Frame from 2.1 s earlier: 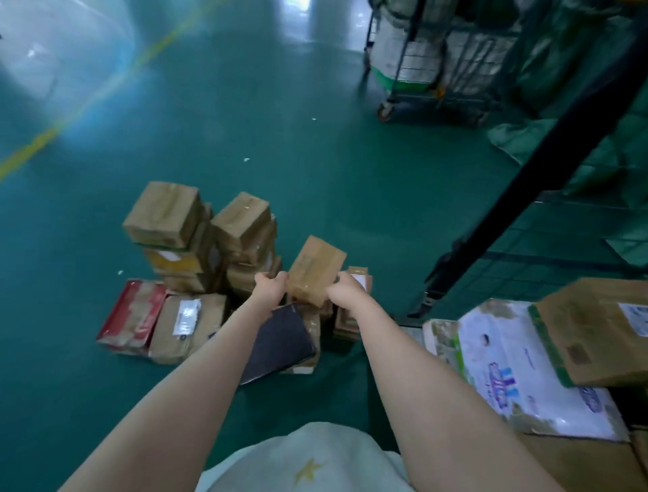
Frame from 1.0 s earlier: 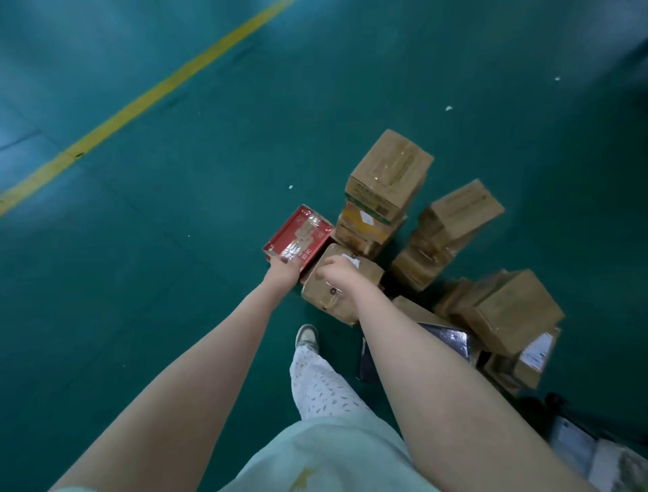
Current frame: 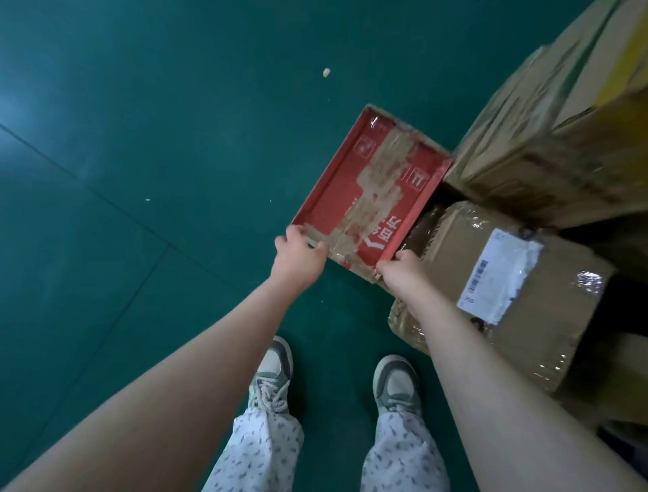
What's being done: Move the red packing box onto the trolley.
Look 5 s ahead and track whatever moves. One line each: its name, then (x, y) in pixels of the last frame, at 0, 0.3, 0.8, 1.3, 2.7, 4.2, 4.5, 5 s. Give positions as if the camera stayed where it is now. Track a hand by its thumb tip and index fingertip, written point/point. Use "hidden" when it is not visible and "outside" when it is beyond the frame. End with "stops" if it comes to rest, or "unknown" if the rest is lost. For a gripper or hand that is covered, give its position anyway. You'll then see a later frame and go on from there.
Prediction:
red taped cardboard box: (373, 193) (376, 190) (330, 140) outside hidden hidden hidden hidden
left hand: (320, 241)/(302, 228) (312, 229)/(296, 216) (250, 149)/(242, 151) outside unknown
right hand: (377, 265)/(380, 262) (362, 257)/(374, 261) (378, 172)/(377, 167) unknown

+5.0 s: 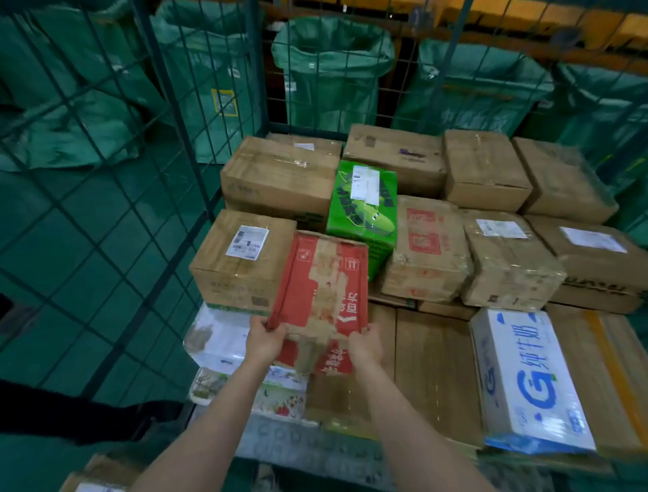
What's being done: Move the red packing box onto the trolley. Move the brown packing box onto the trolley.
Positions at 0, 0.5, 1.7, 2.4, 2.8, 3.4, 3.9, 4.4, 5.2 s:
red taped cardboard box: (321, 298) (326, 304) (308, 290) (299, 276) stops
left hand: (283, 325)/(273, 326) (275, 322)/(271, 316) (289, 344)/(289, 332) outside outside unknown
right hand: (351, 330)/(360, 327) (331, 325)/(348, 323) (366, 326)/(374, 318) (337, 425)/(328, 417) outside outside unknown

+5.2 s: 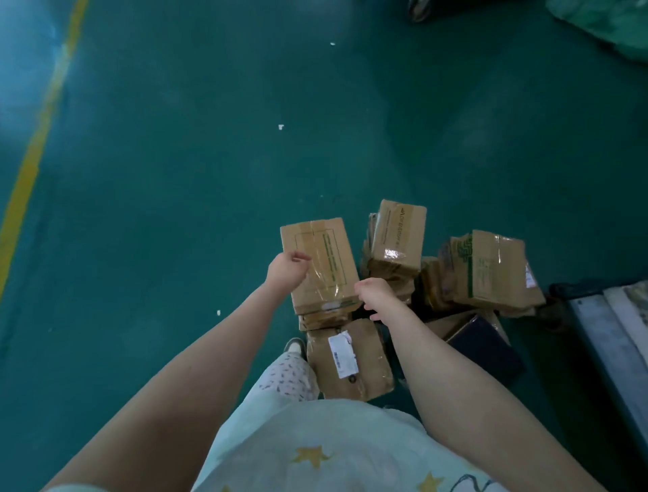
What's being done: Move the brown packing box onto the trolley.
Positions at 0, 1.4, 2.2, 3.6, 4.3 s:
brown box with green print: (320, 264) (389, 337) outside outside outside
left hand: (302, 263)/(308, 259) (351, 319)/(328, 285) outside outside outside
right hand: (360, 288)/(359, 287) (392, 371)/(441, 388) outside outside outside

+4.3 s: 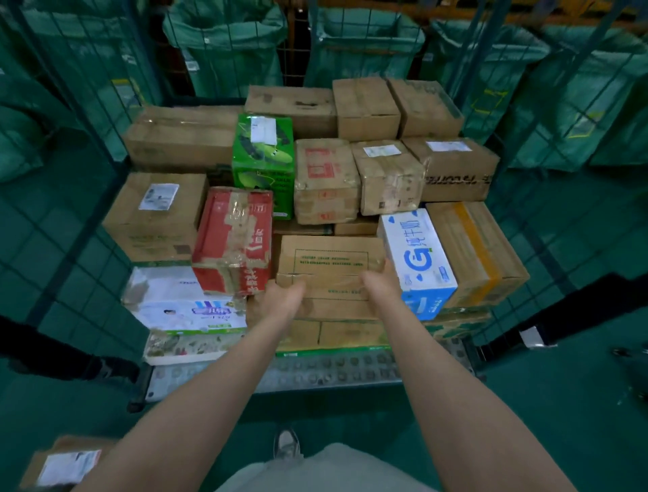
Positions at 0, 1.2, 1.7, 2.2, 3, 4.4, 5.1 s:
brown box with green print: (330, 275) (307, 243) stops
left hand: (303, 282)/(283, 285) (305, 238)/(277, 230) (296, 239)/(287, 242) (266, 261)/(270, 259) (164, 439)/(178, 427) outside unknown
right hand: (359, 276)/(379, 254) (328, 240)/(333, 226) (327, 241)/(334, 228) (294, 249)/(297, 243) (216, 370)/(217, 365) outside outside

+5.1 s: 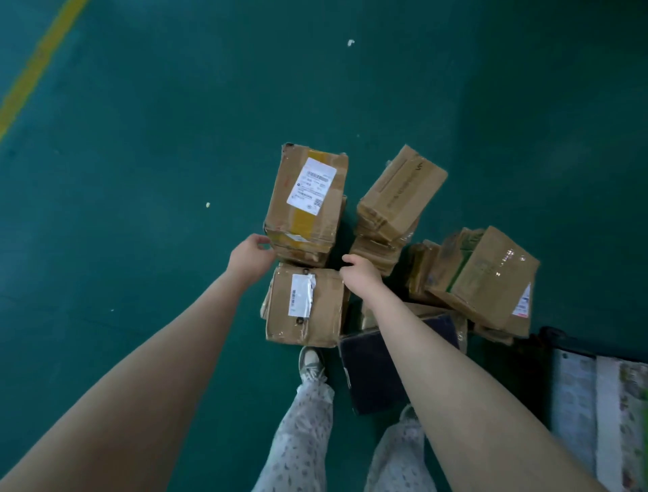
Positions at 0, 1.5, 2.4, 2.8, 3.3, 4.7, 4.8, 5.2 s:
brown box with yellow tape: (307, 198) (357, 308) outside outside outside outside outside outside
left hand: (270, 248)/(268, 238) (343, 316)/(307, 290) outside outside outside outside outside outside
right hand: (346, 271)/(344, 254) (396, 331)/(418, 329) outside outside outside outside outside outside

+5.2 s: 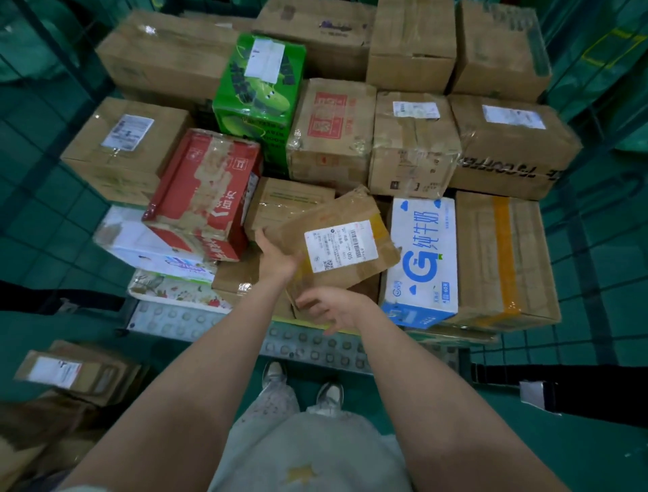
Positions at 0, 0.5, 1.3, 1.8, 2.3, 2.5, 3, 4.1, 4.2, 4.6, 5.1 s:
brown box with yellow tape: (334, 246) (322, 273) (289, 288) (291, 274) (289, 273) (289, 270) (286, 269) (278, 272) (282, 278) stops
left hand: (306, 247)/(260, 228) (283, 265)/(264, 248) (242, 270)/(229, 259) (252, 274)/(229, 256) (252, 262)/(232, 280) (261, 265)/(229, 281) (246, 260)/(203, 246) (233, 341)/(230, 343) (218, 356)/(211, 354) (126, 473)/(131, 471) outside
right hand: (297, 301)/(298, 304) (344, 260)/(381, 261) (317, 267)/(325, 273) (320, 258)/(336, 242) (300, 275)/(324, 289) (290, 290)/(314, 291) (314, 266)/(337, 260) (294, 317)/(294, 306) (277, 329)/(281, 312) (187, 416)/(194, 394) outside

